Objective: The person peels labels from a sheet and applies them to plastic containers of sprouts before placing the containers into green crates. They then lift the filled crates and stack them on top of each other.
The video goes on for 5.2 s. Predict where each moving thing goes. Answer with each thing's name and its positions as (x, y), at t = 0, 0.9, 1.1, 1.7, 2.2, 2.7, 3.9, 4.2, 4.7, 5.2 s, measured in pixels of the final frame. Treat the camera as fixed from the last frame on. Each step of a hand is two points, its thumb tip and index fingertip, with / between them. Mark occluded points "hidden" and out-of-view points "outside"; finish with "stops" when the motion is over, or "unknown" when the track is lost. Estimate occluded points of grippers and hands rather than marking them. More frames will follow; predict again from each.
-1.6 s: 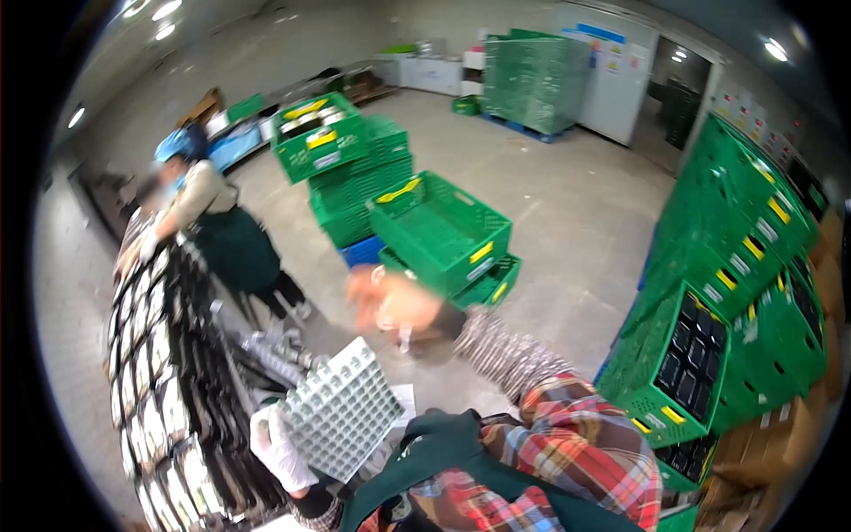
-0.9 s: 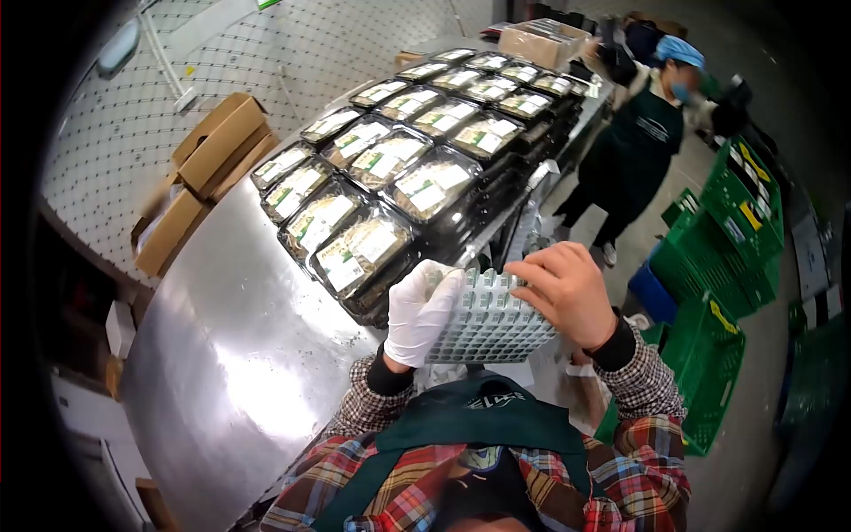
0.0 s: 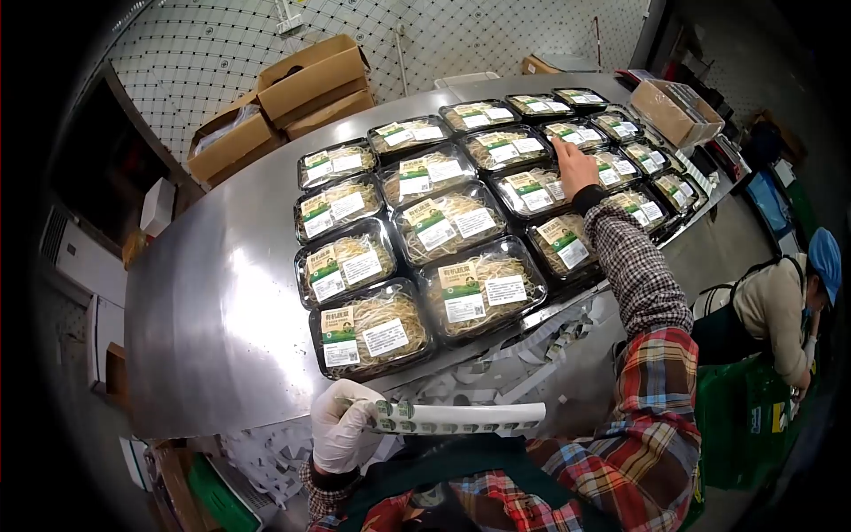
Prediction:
sheet of small green stickers: (455, 418) (443, 359) (423, 341) (408, 410) (451, 453) (430, 413) (404, 399) (359, 395) (264, 389) (219, 415)
left hand: (366, 402)/(372, 403) (367, 374)/(374, 353) (355, 358)/(359, 338) (381, 376)/(393, 381) (403, 427)/(411, 416) (374, 404)/(381, 393) (375, 433)/(378, 403) (291, 418)/(292, 404) (235, 389)/(229, 375) (206, 398)/(211, 391)
right hand: (565, 164)/(557, 138) (500, 103)/(506, 101) (465, 105)/(470, 97) (425, 391)/(409, 388) (515, 259)/(506, 227) (474, 193)/(473, 168) (419, 119)/(426, 119) (430, 116)/(437, 110) (322, 321)/(329, 316) (270, 386)/(277, 386)

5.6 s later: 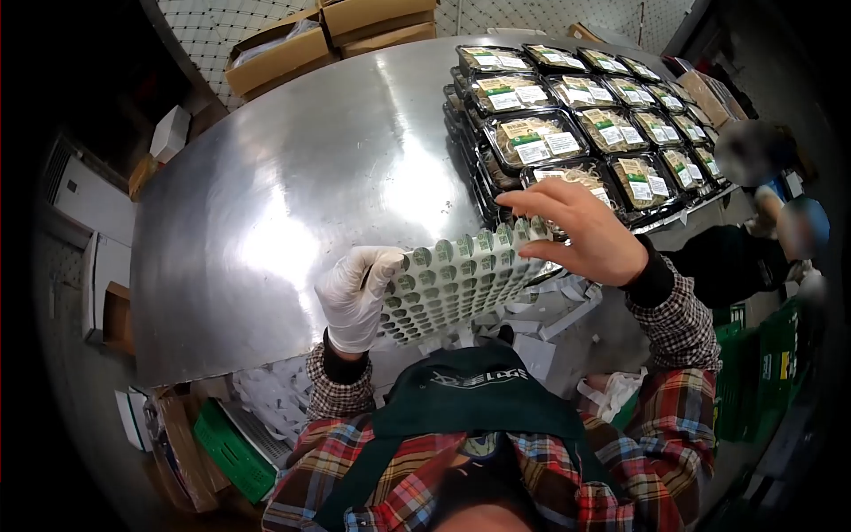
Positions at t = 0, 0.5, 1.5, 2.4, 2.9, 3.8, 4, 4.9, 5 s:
sheet of small green stickers: (459, 279) (465, 304) (420, 241) (374, 239) (390, 243) (390, 243) hidden hidden hidden
pair of labeled sprout containers: (505, 76) (505, 76) (505, 76) (505, 76) (505, 76) (475, 78) (453, 87) (648, 460) (647, 471)
pair of labeled sprout containers: (548, 162) (548, 162) (548, 162) (548, 162) (548, 162) (511, 182) (500, 186) (691, 342) (700, 383)
left hand: (396, 264)/(395, 259) (415, 266)/(416, 262) (371, 221)/(371, 214) (314, 203)/(315, 201) (512, 146)/(473, 144) (499, 160)/(487, 164) (496, 157)/(485, 162) (719, 326)/(719, 309) (726, 368)/(727, 356)
right hand: (532, 252)/(507, 199) (593, 179)/(603, 151) (529, 82)/(537, 82) (512, 46)/(518, 50) (541, 55)/(541, 58) (531, 69)/(533, 78) (493, 39)/(491, 40) (684, 485)/(676, 489) (673, 501)/(666, 502)

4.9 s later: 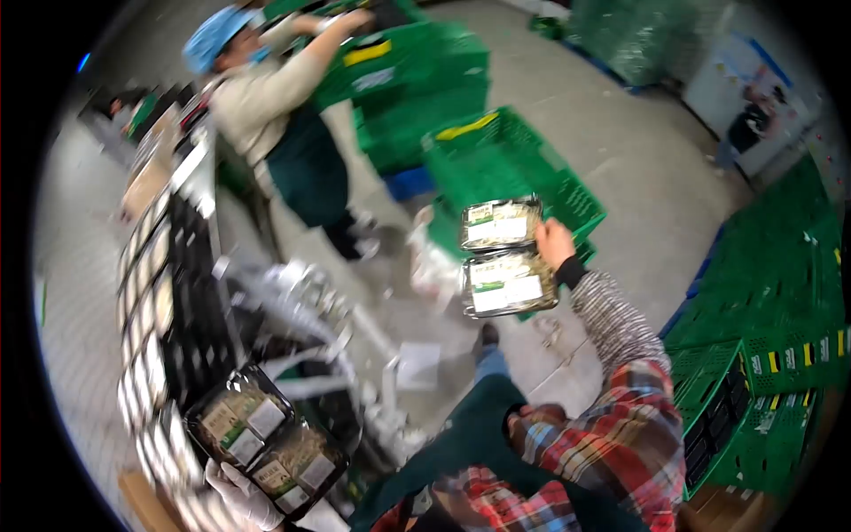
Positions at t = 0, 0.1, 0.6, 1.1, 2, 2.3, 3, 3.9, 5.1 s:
green crate with yellow handles: (512, 173) (512, 173) (512, 173) (512, 173) (539, 203) (521, 218) stops
pair of labeled sprout containers: (505, 253) (527, 226) (529, 246) (506, 239) (506, 239) (517, 244) (522, 221) stops
pair of labeled sprout containers: (269, 442) (338, 329) (495, 149) (493, 139) (493, 139) (476, 224) stops
pair of labeled sprout containers: (182, 447) (182, 447) (182, 447) (182, 447) (182, 447) (182, 447) (182, 447) (185, 455) (574, 197)
pair of labeled sprout containers: (150, 457) (150, 457) (150, 457) (150, 457) (150, 457) (150, 457) (150, 457) (159, 455) (480, 225)
left hand: (227, 463)/(214, 459) (293, 324)/(280, 321) (492, 121)/(488, 119) (465, 124)/(458, 105) (464, 212)/(450, 206) (504, 259)/(496, 245) (367, 343)/(346, 338) (170, 476)/(166, 477) (437, 218)/(430, 215)
right hand: (533, 227)/(539, 237) (566, 202)/(568, 211) (561, 203)/(562, 211) (560, 194)/(575, 192) (604, 199)/(610, 194) (537, 214)/(556, 212) (498, 196)/(502, 190) (155, 432)/(154, 421) (565, 214)/(555, 212)

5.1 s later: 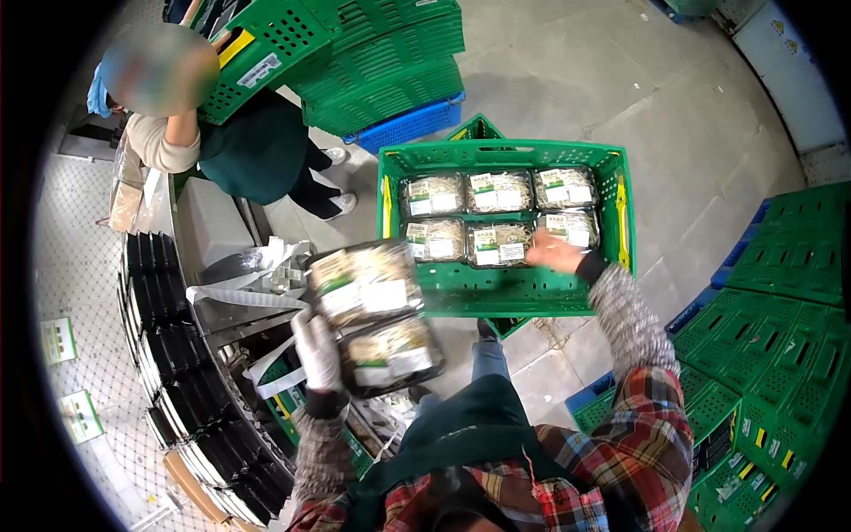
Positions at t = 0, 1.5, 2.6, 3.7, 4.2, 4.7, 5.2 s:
pair of labeled sprout containers: (376, 319) (463, 284) stops
labeled sprout container: hidden (154, 436) (129, 446) outside outside (396, 503) (582, 285)
labeled sprout container: hidden (157, 424) (166, 467) outside outside (355, 502) (354, 324)
left hand: (317, 320)/(312, 311) (165, 451)/(158, 454) (137, 487)/(134, 485) outside outside (343, 513)/(331, 500) (304, 294)/(295, 272)
right hand: (540, 251)/(532, 236) (292, 385)/(289, 375) (451, 491)/(458, 490) outside (468, 526)/(476, 519) (431, 514)/(424, 490) (610, 282)/(630, 271)

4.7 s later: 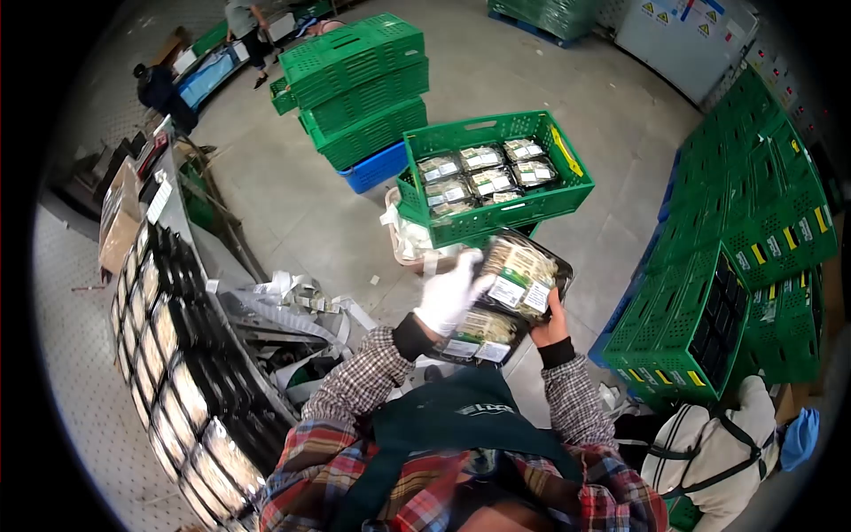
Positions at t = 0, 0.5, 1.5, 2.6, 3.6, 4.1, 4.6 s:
labeled sprout container: (524, 277) (555, 173) (507, 148) hidden hidden hidden hidden
labeled sprout container: (479, 335) (436, 179) (437, 162) hidden hidden hidden hidden
green and tan product label: hidden hidden hidden hidden outside (263, 524) outside
left hand: (490, 276)/(475, 253) (408, 151)/(399, 142) (388, 364)/(378, 370) outside outside outside outside
right hand: (556, 285)/(536, 275) (569, 159)/(578, 155) (429, 164)/(425, 156) (323, 352)/(331, 350) outside (250, 528)/(249, 522) outside

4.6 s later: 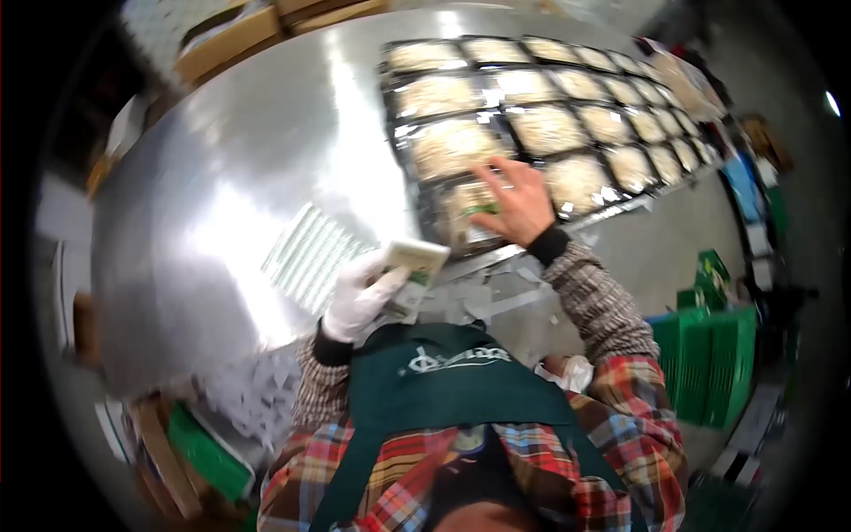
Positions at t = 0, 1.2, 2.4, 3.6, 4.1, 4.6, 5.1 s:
strip of product labels: (412, 277) (370, 269) (368, 229) (369, 172) (437, 145) (376, 204) (420, 295)
green and tan product label: (479, 213) (472, 230) stops
green and tan product label: (415, 273) (425, 161) stops
green and tan product label: hidden (381, 250) (420, 99) hidden hidden (422, 101) (422, 101)
green and tan product label: hidden hidden (399, 206) (405, 56) stops
green and tan product label: hidden hidden (373, 263) (370, 122) (464, 28) (481, 47) (498, 57)
left hand: (401, 274)/(406, 257) (354, 259)/(372, 260) (362, 236)/(367, 227) (367, 187)/(362, 176) (453, 136)/(446, 135) (383, 220)/(376, 217) (391, 314)/(259, 304)
right hand: (472, 219)/(481, 175) (418, 163)/(424, 130) (417, 110)/(419, 74) (393, 85)/(375, 84) (488, 21)/(483, 13) (477, 42)/(483, 27) (436, 288)/(422, 279)

